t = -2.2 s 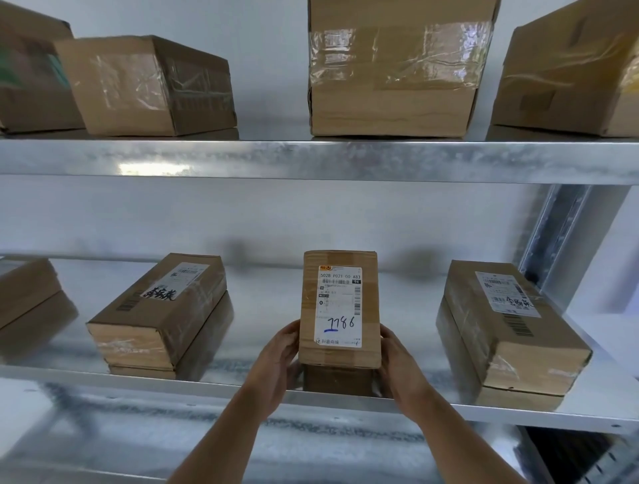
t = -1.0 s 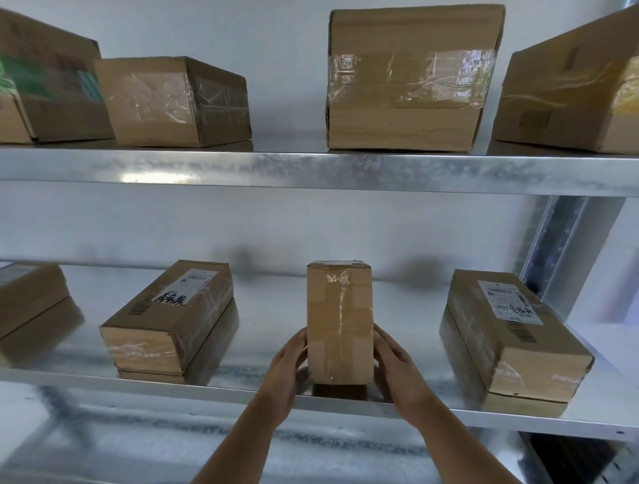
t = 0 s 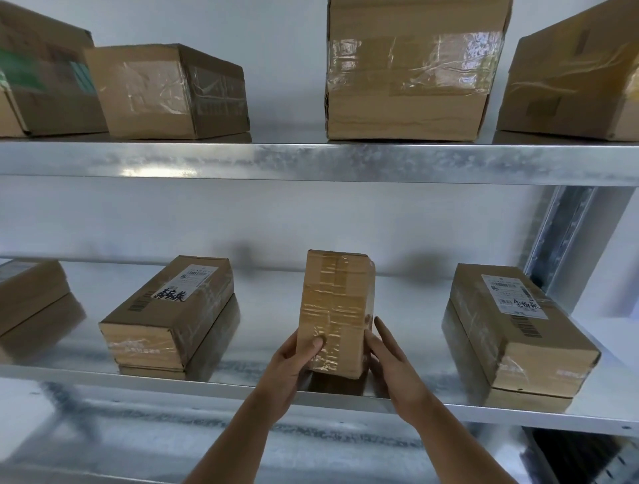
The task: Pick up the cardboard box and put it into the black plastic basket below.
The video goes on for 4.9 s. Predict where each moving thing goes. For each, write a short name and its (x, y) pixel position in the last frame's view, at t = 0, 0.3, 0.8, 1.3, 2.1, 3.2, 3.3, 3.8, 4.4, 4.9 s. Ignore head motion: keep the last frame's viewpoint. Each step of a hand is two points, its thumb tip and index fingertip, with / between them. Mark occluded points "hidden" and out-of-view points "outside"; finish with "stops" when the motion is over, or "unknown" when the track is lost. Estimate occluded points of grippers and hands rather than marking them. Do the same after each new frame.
small cardboard box with label marked 7786: (336, 313) (335, 303) (346, 309) (343, 311) (345, 307) (342, 307) (342, 308) (347, 314) (348, 314) (348, 299)
left hand: (322, 343)/(327, 329) (303, 327)/(304, 328) (305, 343)/(316, 329) (300, 346)/(313, 336) (307, 331)/(299, 320) (305, 339)/(316, 323) (306, 340)/(316, 322) (308, 339)/(315, 325) (307, 337)/(317, 323) (318, 317)/(335, 321)
right hand: (364, 334)/(360, 316) (379, 333)/(365, 319) (387, 340)/(374, 331) (386, 341)/(375, 340) (379, 337)/(372, 322) (379, 342)/(364, 329) (379, 342)/(365, 329) (375, 347)/(364, 332) (376, 341)/(365, 332) (369, 309)/(387, 296)

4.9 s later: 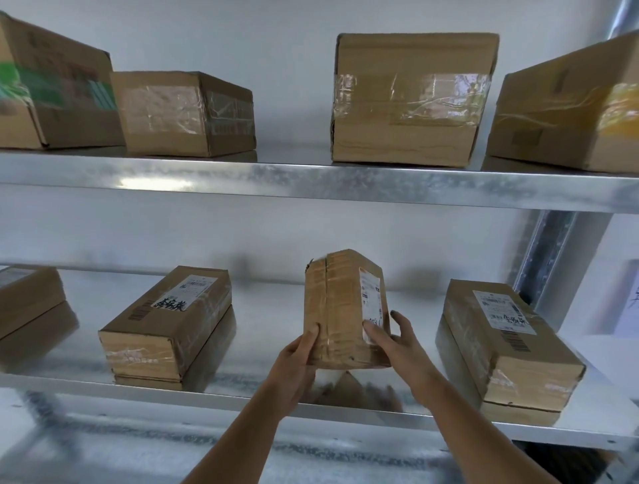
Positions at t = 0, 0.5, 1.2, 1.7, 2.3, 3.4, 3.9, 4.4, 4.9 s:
small cardboard box with label marked 7786: (345, 311) (348, 339) (343, 335) (334, 318) (361, 293) hidden outside outside outside
left hand: (317, 329)/(332, 333) (301, 355)/(324, 345) (303, 324)/(328, 331) (298, 307)/(326, 318) (305, 243)/(332, 311) unknown
right hand: (366, 321)/(383, 310) (353, 333)/(374, 328) (384, 334)/(361, 338) (370, 318)/(347, 323) (444, 258)/(397, 300) unknown

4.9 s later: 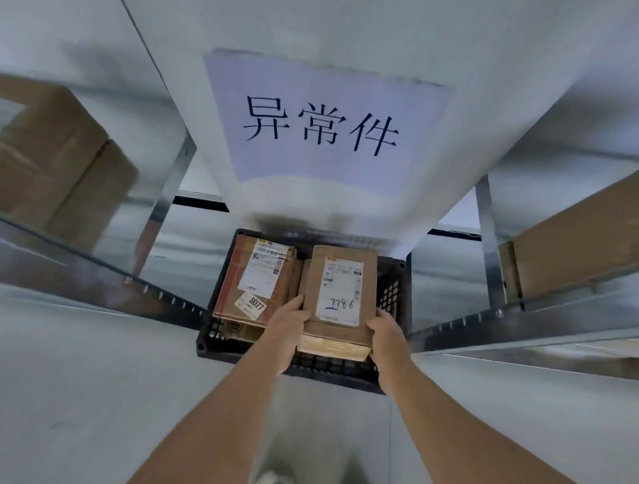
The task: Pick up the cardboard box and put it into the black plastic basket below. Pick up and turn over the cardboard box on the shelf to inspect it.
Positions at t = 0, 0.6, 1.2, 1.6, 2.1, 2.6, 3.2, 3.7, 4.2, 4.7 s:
small cardboard box with label marked 7786: (338, 301) (326, 293) stops
left hand: (306, 312)/(315, 300) (296, 313)/(302, 295) (284, 262)/(284, 249) (218, 86)/(209, 59) unknown
right hand: (365, 318)/(355, 309) (350, 319)/(345, 304) (345, 263)/(341, 257) (358, 40)/(364, 75) unknown

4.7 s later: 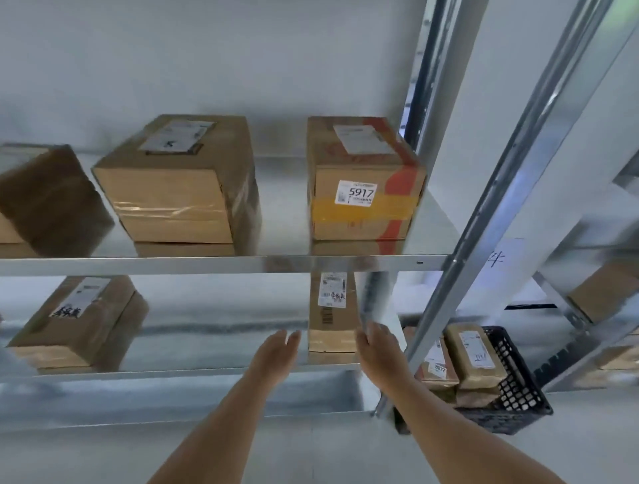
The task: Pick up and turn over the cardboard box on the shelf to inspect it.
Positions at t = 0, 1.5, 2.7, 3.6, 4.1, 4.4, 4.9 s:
long cardboard box with barcode and printed tape: (332, 309) (329, 293) (327, 301) (331, 297) (332, 303) (338, 300) (328, 302)
left hand: (295, 331)/(285, 329) (299, 333)/(311, 317) (303, 324)/(306, 313) (311, 322)/(320, 314) (334, 339)/(323, 322) (314, 327)/(305, 314) (297, 337)/(306, 326)
right hand: (360, 328)/(359, 338) (357, 322)/(348, 315) (347, 335)/(343, 320) (355, 324)/(348, 314) (343, 335)/(349, 314) (351, 330)/(358, 321) (360, 324)/(351, 319)

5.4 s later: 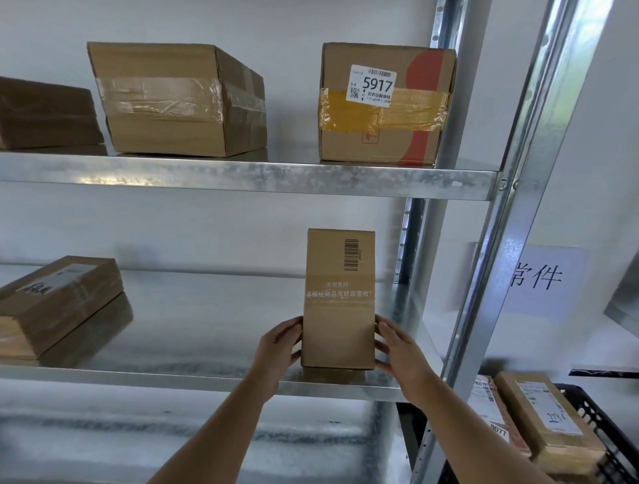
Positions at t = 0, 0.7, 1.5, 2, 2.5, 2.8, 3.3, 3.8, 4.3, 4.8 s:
long cardboard box with barcode and printed tape: (339, 298) (353, 296) (350, 299) (350, 299) (348, 294) (349, 287) (350, 294) (351, 293) (350, 285) (352, 300)
left hand: (296, 328)/(307, 320) (335, 313)/(305, 301) (316, 314)/(327, 302) (316, 312)/(327, 305) (309, 294)/(324, 302) (318, 302)/(326, 292) (323, 306)/(330, 297) (317, 305)/(335, 299) (310, 288)/(329, 295) (315, 274)/(334, 291)
right hand: (381, 323)/(370, 315) (365, 325)/(367, 314) (382, 324)/(368, 318) (384, 318)/(370, 318) (385, 295)/(369, 305) (372, 301)/(363, 290) (372, 310)/(361, 301) (374, 310)/(361, 299) (392, 292)/(372, 292) (385, 277)/(367, 286)

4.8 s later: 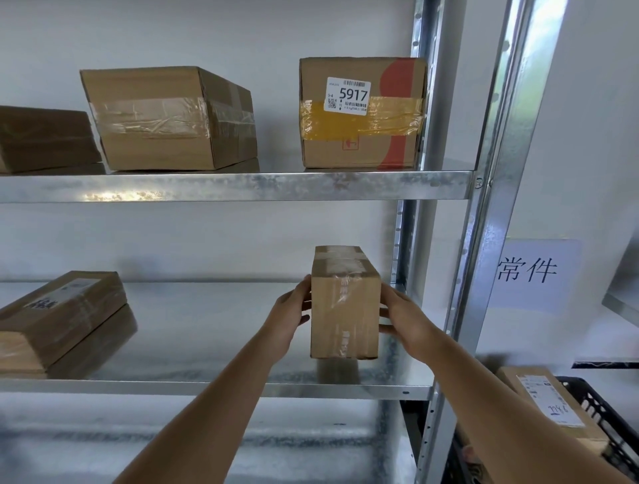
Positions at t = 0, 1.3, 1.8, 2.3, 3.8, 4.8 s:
long cardboard box with barcode and printed tape: (344, 301) (337, 312) (343, 319) (337, 326) (338, 327) (350, 319)
left hand: (307, 277)/(328, 293) (294, 283)/(323, 296) (304, 328)/(314, 323) (321, 308)/(323, 328) (326, 323)/(316, 330) (320, 327)/(325, 313)
right hand: (375, 278)/(358, 287) (363, 284)/(357, 294) (347, 309)/(360, 309) (346, 324)/(354, 328) (347, 325)/(360, 331) (370, 296)/(370, 308)

